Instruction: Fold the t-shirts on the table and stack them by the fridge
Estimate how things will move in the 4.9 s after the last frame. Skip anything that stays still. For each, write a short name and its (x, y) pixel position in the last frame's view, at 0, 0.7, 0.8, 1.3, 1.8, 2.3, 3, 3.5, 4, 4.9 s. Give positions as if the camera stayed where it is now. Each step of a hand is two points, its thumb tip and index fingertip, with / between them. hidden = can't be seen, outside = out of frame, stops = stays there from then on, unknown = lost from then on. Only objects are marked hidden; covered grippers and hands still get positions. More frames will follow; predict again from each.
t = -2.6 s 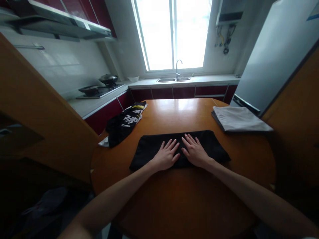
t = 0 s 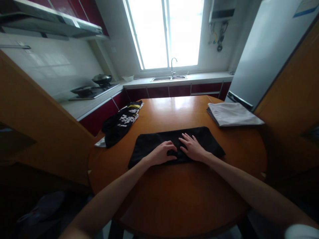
black t-shirt with gray Nike logo: (176, 145) (176, 145) (176, 145) (176, 145) (176, 145) (176, 145) (180, 145) (175, 146) (176, 146) (170, 140)
left hand: (177, 159)/(178, 153) (176, 152)/(176, 154) (175, 151)/(177, 152) (174, 151)/(176, 144) (161, 139)/(157, 132) (160, 138)/(154, 131) (176, 151)/(178, 142) (143, 134)/(140, 130) (167, 142)/(169, 139) (179, 150)/(184, 140)
right hand: (181, 147)/(178, 139) (181, 154)/(181, 155) (181, 152)/(181, 155) (181, 150)/(179, 146) (191, 137)/(192, 129) (194, 134)/(195, 128) (205, 133)/(210, 132) (205, 130)/(208, 128) (208, 133)/(210, 135) (194, 134)/(191, 128)

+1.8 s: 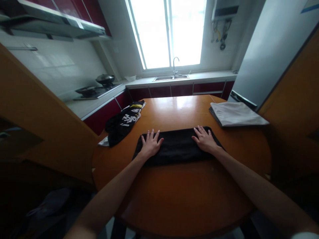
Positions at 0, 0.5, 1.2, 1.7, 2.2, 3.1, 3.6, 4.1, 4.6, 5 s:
black t-shirt with gray Nike logo: (177, 146) (177, 146) (182, 144) (177, 146) (179, 145) (172, 139) (163, 142) (171, 149) (155, 147) (150, 150)
left hand: (163, 139)/(159, 132) (162, 138)/(156, 131) (178, 151)/(180, 141) (145, 133)/(142, 130) (169, 141)/(171, 138) (181, 150)/(186, 139) (180, 143)/(183, 137) (177, 138)/(175, 135) (151, 138)/(153, 130) (141, 144)/(146, 136)
right hand: (193, 137)/(194, 129) (196, 134)/(197, 128) (208, 133)/(212, 132) (207, 130)/(211, 127) (210, 133)/(213, 135) (196, 134)/(194, 128) (182, 145)/(183, 130) (190, 132)/(188, 131) (176, 161)/(169, 150) (176, 163)/(167, 153)

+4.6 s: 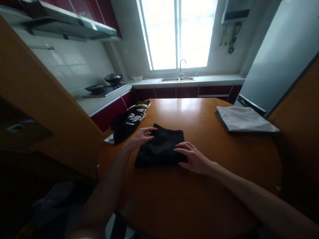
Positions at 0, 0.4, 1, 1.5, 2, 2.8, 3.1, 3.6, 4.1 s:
black t-shirt with gray Nike logo: (161, 147) (156, 150) (154, 151) (159, 151) stops
left hand: (156, 138)/(158, 130) (145, 144)/(151, 136) (143, 145)/(151, 133) (154, 137)/(156, 130) (166, 149)/(164, 140) (162, 145)/(160, 136) (162, 145)/(161, 136) unknown
right hand: (180, 163)/(174, 151) (180, 165)/(172, 155) (183, 165)/(170, 158) (184, 166)/(169, 160) (184, 169)/(169, 162) (164, 142)/(166, 133) (179, 138)/(181, 131) (175, 160)/(170, 158) (178, 162)/(167, 155)

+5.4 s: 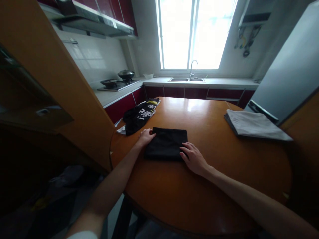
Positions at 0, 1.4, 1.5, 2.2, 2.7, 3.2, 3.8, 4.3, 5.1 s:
black t-shirt with gray Nike logo: (166, 144) (250, 126) (264, 125) (262, 118) (254, 120) stops
right hand: (181, 153)/(179, 149) (259, 127)/(256, 130) (275, 125)/(271, 127) (268, 110)/(273, 110) (261, 114)/(266, 114) (248, 113)/(252, 111) (267, 123)/(272, 121) (207, 124)/(208, 119) (195, 133)/(196, 128)

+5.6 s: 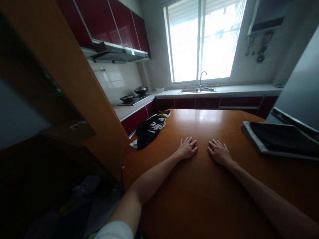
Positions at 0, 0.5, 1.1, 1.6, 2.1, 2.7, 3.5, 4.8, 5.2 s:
black t-shirt with white and yellow print: (151, 128) (151, 128) (151, 128) (152, 126) (167, 131) (172, 133) (209, 133) (207, 136) (206, 137)
crumpled white t-shirt: (134, 144) (134, 144) (134, 144) (134, 144) (134, 144) (150, 144) (162, 139) (152, 126) (151, 129)

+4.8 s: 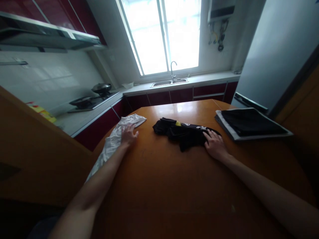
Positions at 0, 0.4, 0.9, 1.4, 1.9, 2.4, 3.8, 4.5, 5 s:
black t-shirt with white and yellow print: (185, 134) (184, 136) (182, 161) (186, 163) (187, 169) (169, 130) (187, 178) (191, 173) (190, 173)
crumpled white t-shirt: (116, 139) (111, 145) stops
left hand: (138, 131)/(137, 125) (161, 137)/(162, 136) (153, 152)/(152, 154) (171, 170)/(176, 168) (161, 156)/(163, 155) (155, 123)/(153, 122) (129, 222)/(143, 205) (170, 147)/(169, 145) (191, 118)/(191, 115)
right hand: (206, 141)/(203, 133) (207, 142)/(203, 138) (210, 146)/(207, 148) (210, 143)/(207, 143) (219, 154)/(220, 153) (204, 118)/(204, 118) (254, 192)/(251, 190) (213, 146)/(214, 148) (203, 142)/(200, 133)

